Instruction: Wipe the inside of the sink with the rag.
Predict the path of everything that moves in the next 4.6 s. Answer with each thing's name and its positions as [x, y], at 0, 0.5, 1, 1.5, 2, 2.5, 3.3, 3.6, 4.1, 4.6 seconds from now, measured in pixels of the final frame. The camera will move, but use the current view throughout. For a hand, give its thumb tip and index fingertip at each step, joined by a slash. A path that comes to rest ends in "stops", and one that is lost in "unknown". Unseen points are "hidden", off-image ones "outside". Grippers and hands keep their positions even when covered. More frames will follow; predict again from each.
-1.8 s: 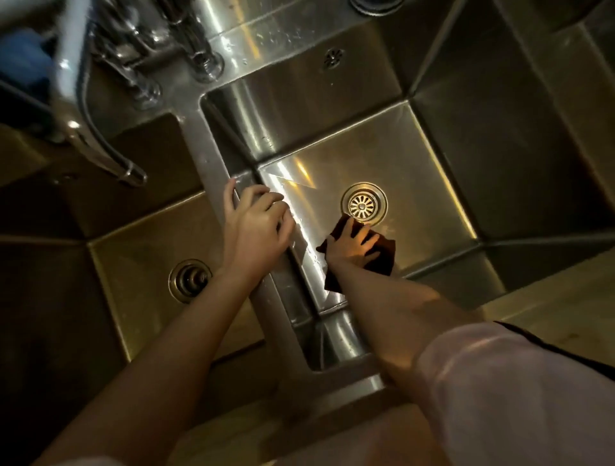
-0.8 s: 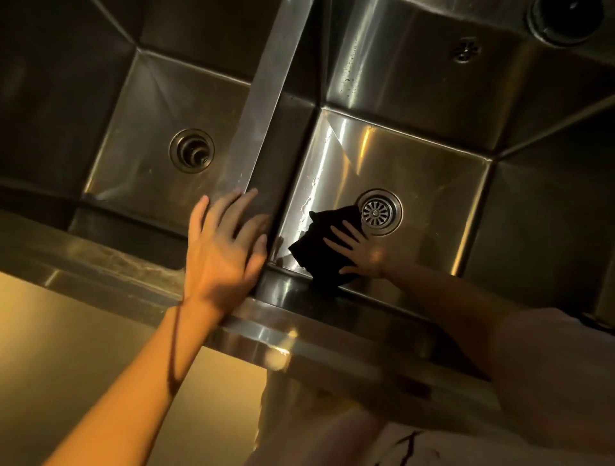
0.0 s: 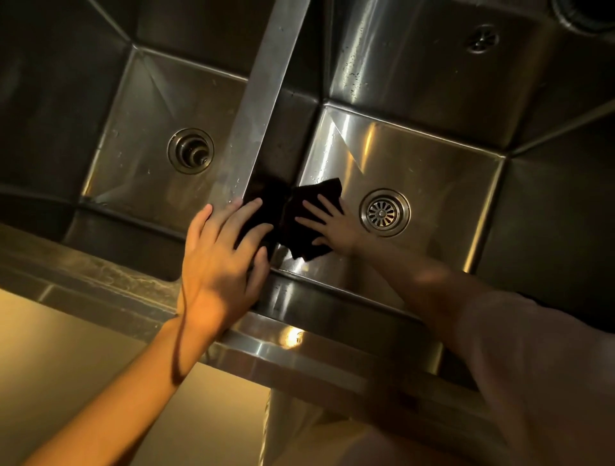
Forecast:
dark brown rag: [312, 219] [343, 140] [335, 151] [340, 131] [328, 97] [337, 23] [329, 122] [331, 59] [330, 120] [323, 113]
left hand: [261, 243]/[262, 224] [261, 246]/[265, 227] [261, 245]/[266, 228] [260, 246]/[268, 230] [260, 248]/[268, 235] [262, 250]/[268, 239] [260, 246]/[267, 235] [262, 251]/[269, 240] [262, 248]/[268, 239] [259, 253]/[269, 234]
right hand: [314, 242]/[301, 218] [334, 161]/[334, 130] [321, 169]/[330, 142] [332, 136]/[335, 114] [331, 97]/[330, 69] [340, 38]/outside [327, 125]/[325, 97] [328, 75]/[331, 29] [325, 120]/[326, 87] [319, 119]/[321, 83]

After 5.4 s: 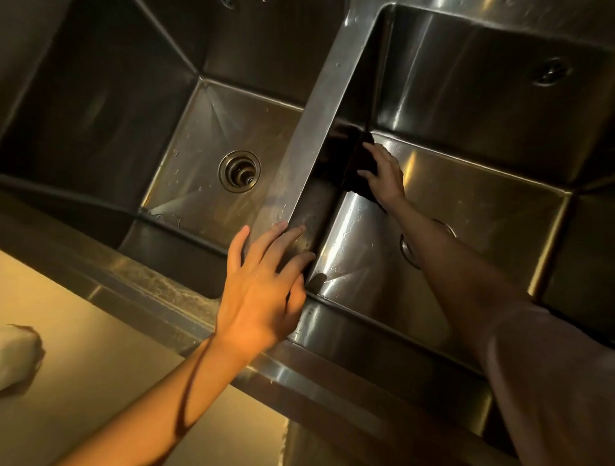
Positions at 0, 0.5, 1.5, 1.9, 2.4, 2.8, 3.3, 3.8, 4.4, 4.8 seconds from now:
dark brown rag: [363, 167] [360, 135] [348, 169] [353, 151] [351, 197] [344, 176] [341, 204] [332, 206] [334, 221] [328, 228]
left hand: [298, 277]/[308, 259] [298, 277]/[305, 259] [298, 274]/[305, 260] [301, 275]/[306, 261] [295, 272]/[303, 259] [298, 277]/[302, 260] [295, 273]/[302, 259] [304, 277]/[301, 237] [303, 275]/[303, 252] [300, 273]/[295, 218]
right hand: [360, 175]/[365, 146] [358, 150]/[368, 104] [349, 180]/[356, 143] [348, 164]/[363, 118] [345, 209]/[357, 171] [337, 191]/[359, 138] [339, 216]/[349, 180] [328, 222]/[345, 179] [332, 233]/[340, 198] [325, 240]/[333, 208]

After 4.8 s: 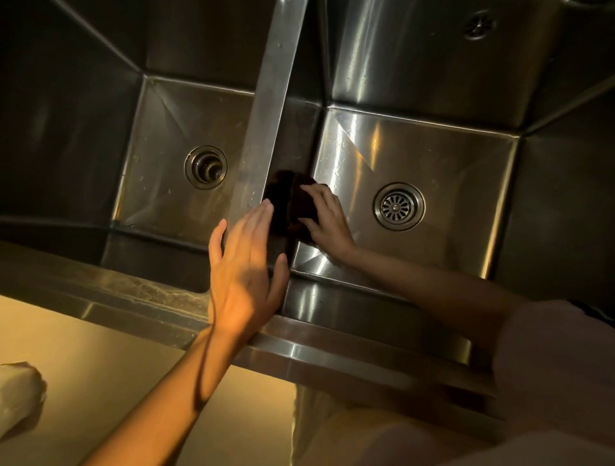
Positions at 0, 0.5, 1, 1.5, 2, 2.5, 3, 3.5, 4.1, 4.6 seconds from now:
dark brown rag: [303, 208] [301, 210] [303, 223] [288, 241] [299, 241] [281, 273] [307, 269] [304, 283] [326, 274] [335, 293]
left hand: [280, 253]/[266, 203] [285, 250]/[274, 209] [286, 249]/[283, 224] [248, 290]/[249, 266] [264, 297]/[244, 266] [265, 301]/[236, 263] [270, 302]/[244, 264] [271, 307]/[247, 266] [270, 306]/[243, 263] [263, 308]/[242, 263]
right hand: [302, 219]/[304, 187] [299, 225]/[301, 193] [302, 235]/[302, 206] [292, 253]/[296, 221] [306, 259]/[302, 233] [287, 293]/[272, 260] [316, 281]/[294, 260] [308, 297]/[276, 273] [324, 280]/[302, 262] [341, 306]/[305, 281]

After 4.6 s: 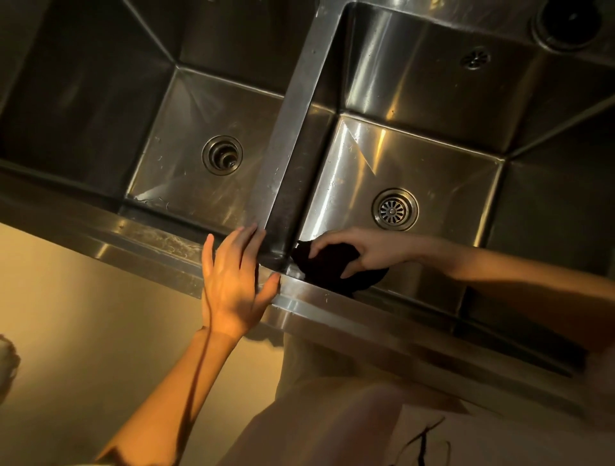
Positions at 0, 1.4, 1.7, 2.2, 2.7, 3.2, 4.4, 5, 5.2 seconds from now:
dark brown rag: [336, 265] [315, 257] [330, 262] [372, 277] [371, 277] [379, 280] [376, 281] [386, 281] [391, 283]
left hand: [275, 267]/[259, 229] [275, 266]/[259, 232] [273, 261]/[261, 235] [285, 261]/[279, 247] [338, 261]/[331, 252] [336, 268]/[330, 258] [336, 268]/[333, 260] [333, 269]/[331, 264] [335, 268]/[331, 264]
right hand: [340, 277]/[311, 253] [311, 265]/[288, 236] [327, 268]/[311, 248] [367, 286]/[341, 257] [368, 282]/[348, 259] [379, 288]/[357, 262] [373, 289]/[343, 258] [385, 290]/[368, 268] [392, 292]/[370, 271]

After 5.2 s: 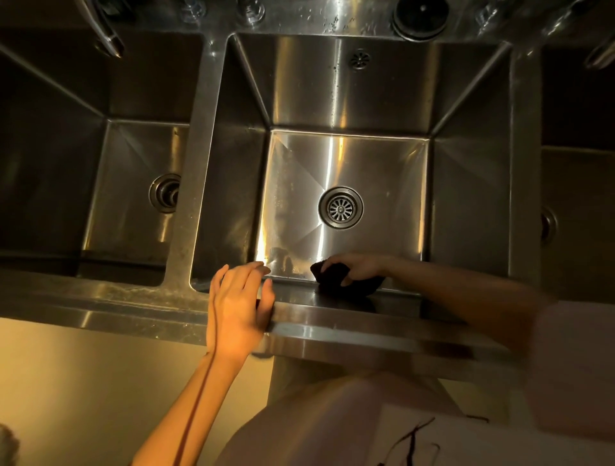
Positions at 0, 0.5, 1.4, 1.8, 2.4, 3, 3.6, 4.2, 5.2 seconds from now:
dark brown rag: [344, 278] [351, 283] [383, 290] [369, 284] [389, 285] [391, 284] [396, 283] [423, 291] [366, 233]
left hand: [264, 278]/[266, 275] [271, 279]/[272, 272] [290, 285]/[290, 277] [315, 287]/[311, 277] [313, 288]/[310, 279] [315, 289]/[311, 285] [313, 289]/[311, 285] [311, 288]/[310, 286] [269, 181]/[267, 173]
right hand: [346, 286]/[324, 271] [355, 292]/[328, 271] [390, 299]/[355, 279] [373, 290]/[347, 276] [392, 287]/[366, 278] [401, 283]/[374, 279] [399, 287]/[374, 263] [420, 282]/[398, 280] [372, 237]/[375, 206]

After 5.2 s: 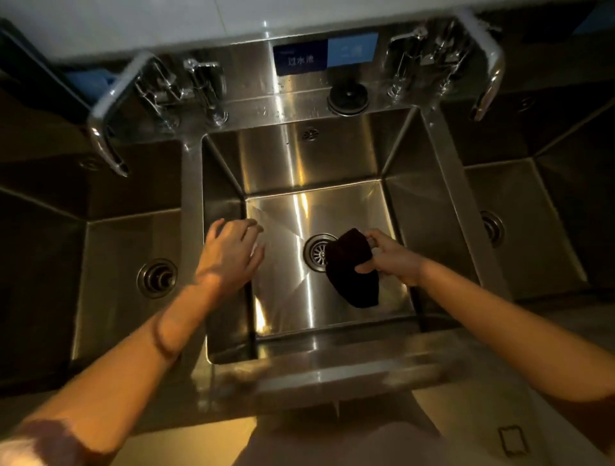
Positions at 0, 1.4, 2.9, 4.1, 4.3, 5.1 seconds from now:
dark brown rag: [352, 268] [268, 195] [277, 206] [288, 193] [285, 190] [286, 180]
left hand: [262, 243]/[257, 237] [233, 207]/[243, 204] [230, 208]/[236, 211] [233, 212]/[235, 214] stops
right hand: [358, 271]/[354, 244] [252, 192]/[277, 195] [269, 203]/[293, 204] [283, 189]/[304, 191] [278, 183]/[297, 185] [279, 174]/[298, 175]

